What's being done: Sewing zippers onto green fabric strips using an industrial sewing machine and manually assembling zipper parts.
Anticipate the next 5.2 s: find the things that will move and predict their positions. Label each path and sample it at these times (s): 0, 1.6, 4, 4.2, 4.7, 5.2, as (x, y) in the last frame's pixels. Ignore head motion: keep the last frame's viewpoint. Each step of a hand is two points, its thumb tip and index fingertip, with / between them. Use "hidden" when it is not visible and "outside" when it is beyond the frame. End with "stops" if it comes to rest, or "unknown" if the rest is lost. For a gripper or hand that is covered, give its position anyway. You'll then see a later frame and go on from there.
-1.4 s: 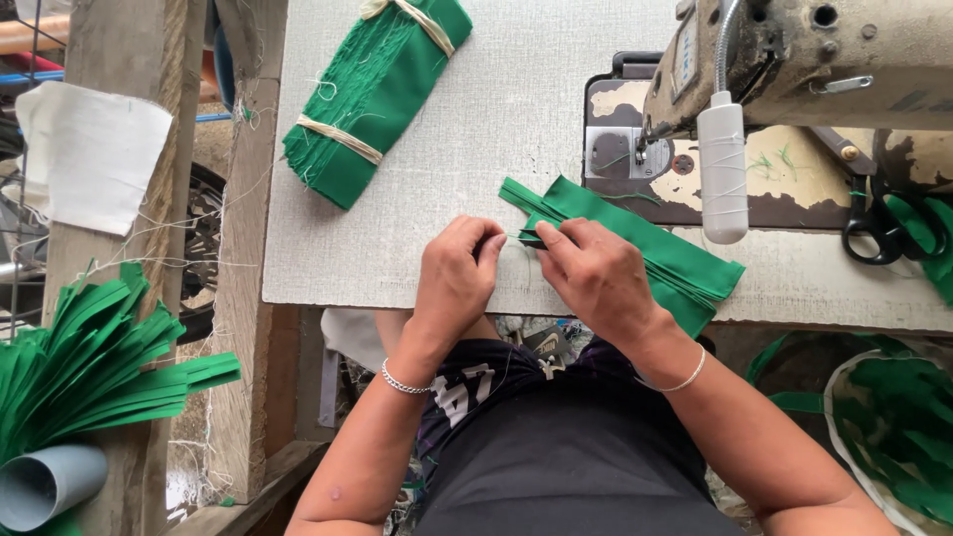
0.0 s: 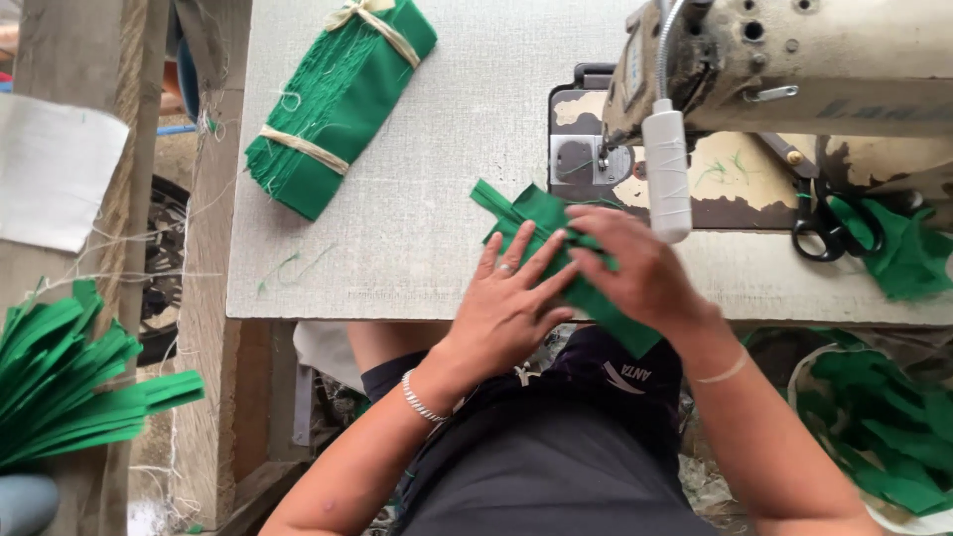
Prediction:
green fabric strip with zipper: (573, 271) (515, 240) (515, 249) stops
small metal zipper slider: hidden hidden hidden (441, 356) (565, 328) (560, 343)
left hand: (572, 312)/(578, 262) outside/(22, 535) (167, 383)/(163, 375) (432, 362)/(432, 345) (561, 335)/(565, 325) (560, 340)/(560, 340)
right hand: (580, 246)/(577, 220) (527, 287)/(517, 244) unknown

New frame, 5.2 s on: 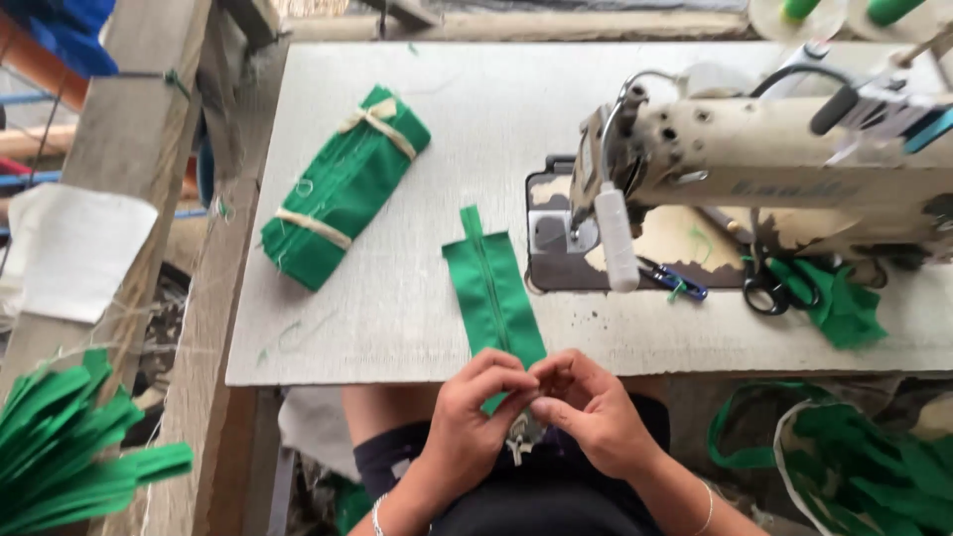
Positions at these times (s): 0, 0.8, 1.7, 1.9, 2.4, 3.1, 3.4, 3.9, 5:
green fabric strip with zipper: (493, 305) (501, 317) (561, 371) (559, 365) (562, 367) (547, 365) (543, 367) (541, 366) (573, 370)
small metal zipper slider: (533, 393) (545, 393) hidden hidden (573, 341) (573, 338) (573, 339) (567, 342) (553, 351)
left hand: (532, 388)/(532, 388) (487, 255)/(456, 235) (565, 337)/(568, 329) (562, 337)/(565, 332) (563, 341)/(565, 343) (561, 346)/(561, 348) (564, 348)/(563, 351) (557, 346)/(560, 349) (554, 361)/(551, 343)
right hand: (534, 407)/(533, 382) (557, 396)/(561, 407) (574, 340)/(576, 342) (570, 351)/(575, 349) (573, 350)/(578, 352) (577, 340)/(582, 339) (575, 342)/(582, 343) (569, 340)/(573, 343) (562, 369)/(556, 346)

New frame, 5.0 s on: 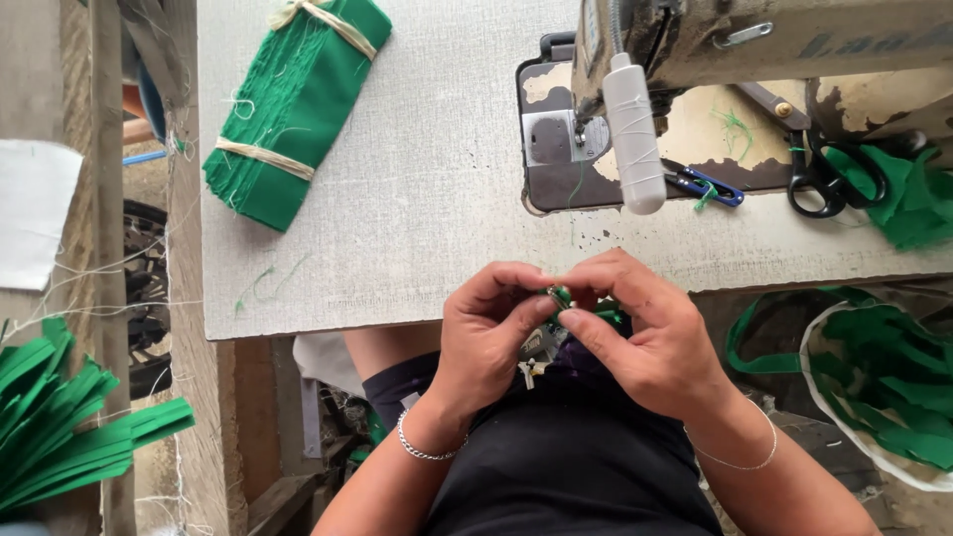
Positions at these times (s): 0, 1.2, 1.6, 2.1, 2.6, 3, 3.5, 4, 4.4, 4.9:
green fabric strip with zipper: (581, 310) (561, 307) (566, 322) (558, 319) (547, 331) (556, 331) (540, 338) (538, 346) (544, 355) (545, 368)
small metal zipper slider: (555, 293) (563, 272) (559, 295) (553, 293) (556, 300) (552, 306) (550, 306) (547, 317) (556, 321) (554, 331)
left hand: (557, 302)/(553, 281) (557, 281)/(554, 266) (556, 288)/(562, 292) (550, 289)/(547, 290) (551, 291)/(555, 294) (548, 296)/(550, 302) (544, 299)/(544, 293) (541, 309)/(540, 306) (554, 312)/(553, 304) (546, 316)/(552, 311)
right hand: (566, 313)/(558, 286) (569, 276)/(560, 283) (569, 287)/(562, 298) (561, 286)/(560, 295) (562, 286)/(562, 297) (564, 291)/(559, 306) (559, 293)/(555, 301) (555, 304)/(558, 313) (561, 307)/(564, 326) (570, 311)/(557, 325)

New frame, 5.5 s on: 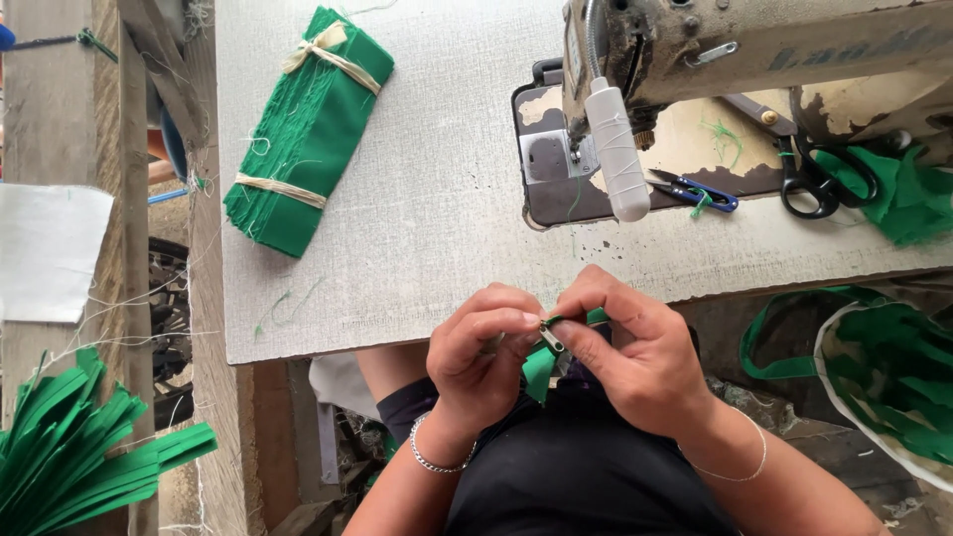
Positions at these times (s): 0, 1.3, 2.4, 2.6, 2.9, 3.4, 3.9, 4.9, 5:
green fabric strip with zipper: (541, 366) (548, 372) (543, 357) (551, 349) (546, 343) (546, 338) (541, 346) (547, 341) (549, 335)
small metal zipper slider: (549, 337) (557, 337) (548, 309) (550, 307) (548, 300) (550, 303) (552, 313) stops
left hand: (539, 322)/(540, 322) (531, 325)/(545, 325) (542, 319)/(540, 297) (541, 314)/(537, 290) (544, 309)/(540, 297) (541, 309)/(537, 299) (538, 311)/(540, 314) (544, 314)/(548, 307) (543, 309)/(546, 307)
right hand: (557, 325)/(550, 319) (567, 324)/(567, 342) (560, 295)/(551, 308) (564, 291)/(555, 304) (560, 297)/(551, 300) (559, 300)/(556, 301) (557, 311)/(555, 312) stops

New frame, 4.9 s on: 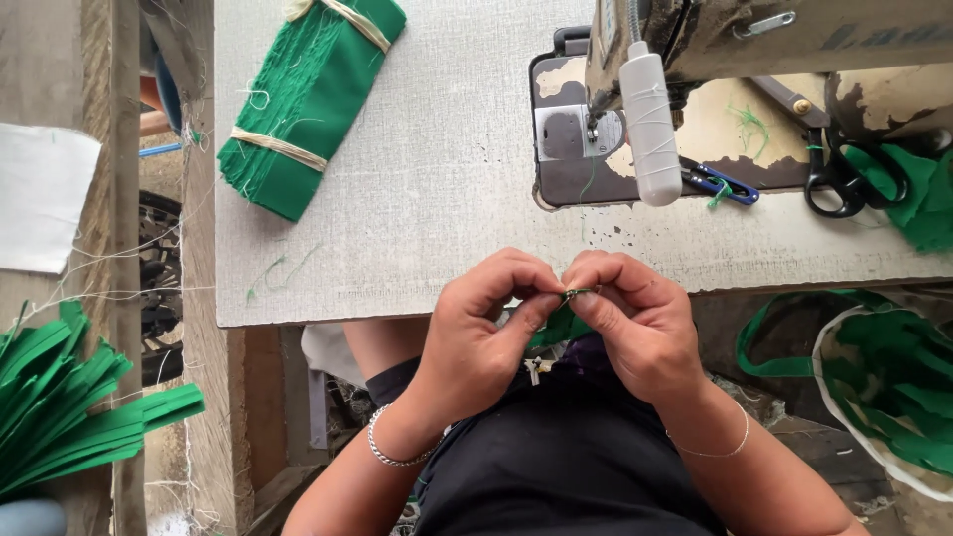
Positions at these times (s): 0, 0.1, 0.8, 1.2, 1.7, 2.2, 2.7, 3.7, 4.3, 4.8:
green fabric strip with zipper: (557, 323) (559, 317) (566, 321) (557, 334) (554, 325) (554, 321) (551, 323) (529, 269) (500, 217) (487, 222)
small metal zipper slider: (570, 293) (568, 293) (584, 305) (574, 320) (578, 308) (577, 301) (569, 309) (486, 141) (491, 99) (490, 102)
left hand: (556, 295)/(561, 288) (556, 290)/(560, 287) (565, 300)/(566, 304) (549, 315)/(541, 328) (567, 306)/(573, 300) (558, 302)/(562, 306) (557, 306)/(584, 297) (488, 137)/(498, 124) (485, 110)/(487, 85) (484, 111)/(484, 87)
right hand: (575, 295)/(575, 295) (570, 297)/(571, 295) (591, 302)/(591, 304) (579, 317)/(579, 319) (588, 310)/(583, 306) (584, 304)/(583, 304) (579, 312)/(576, 308) (488, 138)/(474, 125) (504, 105)/(497, 96) (504, 105)/(498, 99)

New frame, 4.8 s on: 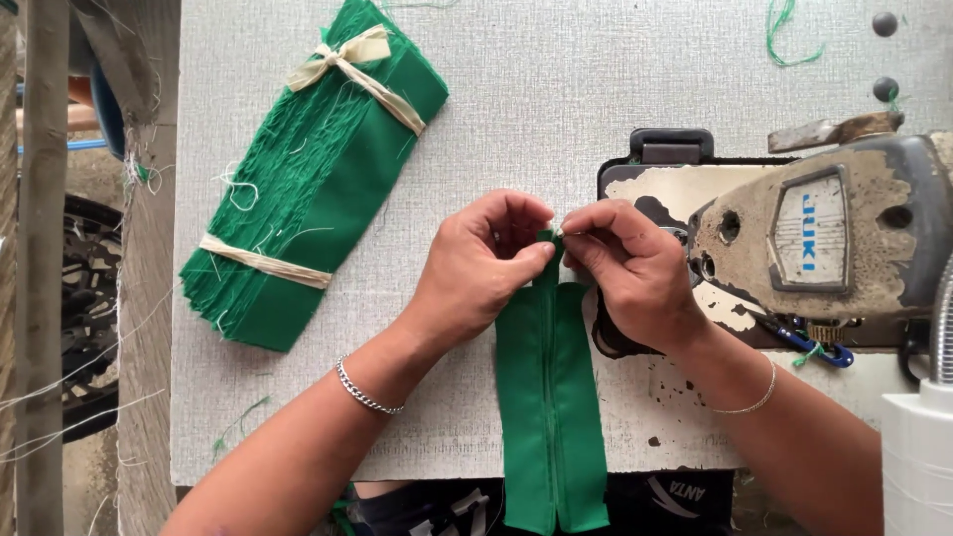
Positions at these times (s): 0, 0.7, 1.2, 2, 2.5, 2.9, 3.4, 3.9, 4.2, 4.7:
green fabric strip with zipper: (549, 395) (539, 401) (537, 400) (530, 399) stops
left hand: (552, 247)/(552, 214) (552, 254)/(557, 226) (547, 251)/(550, 219) (544, 251)/(548, 219) (541, 247)/(544, 216) (540, 246)/(543, 219) (541, 246)/(542, 228) stops

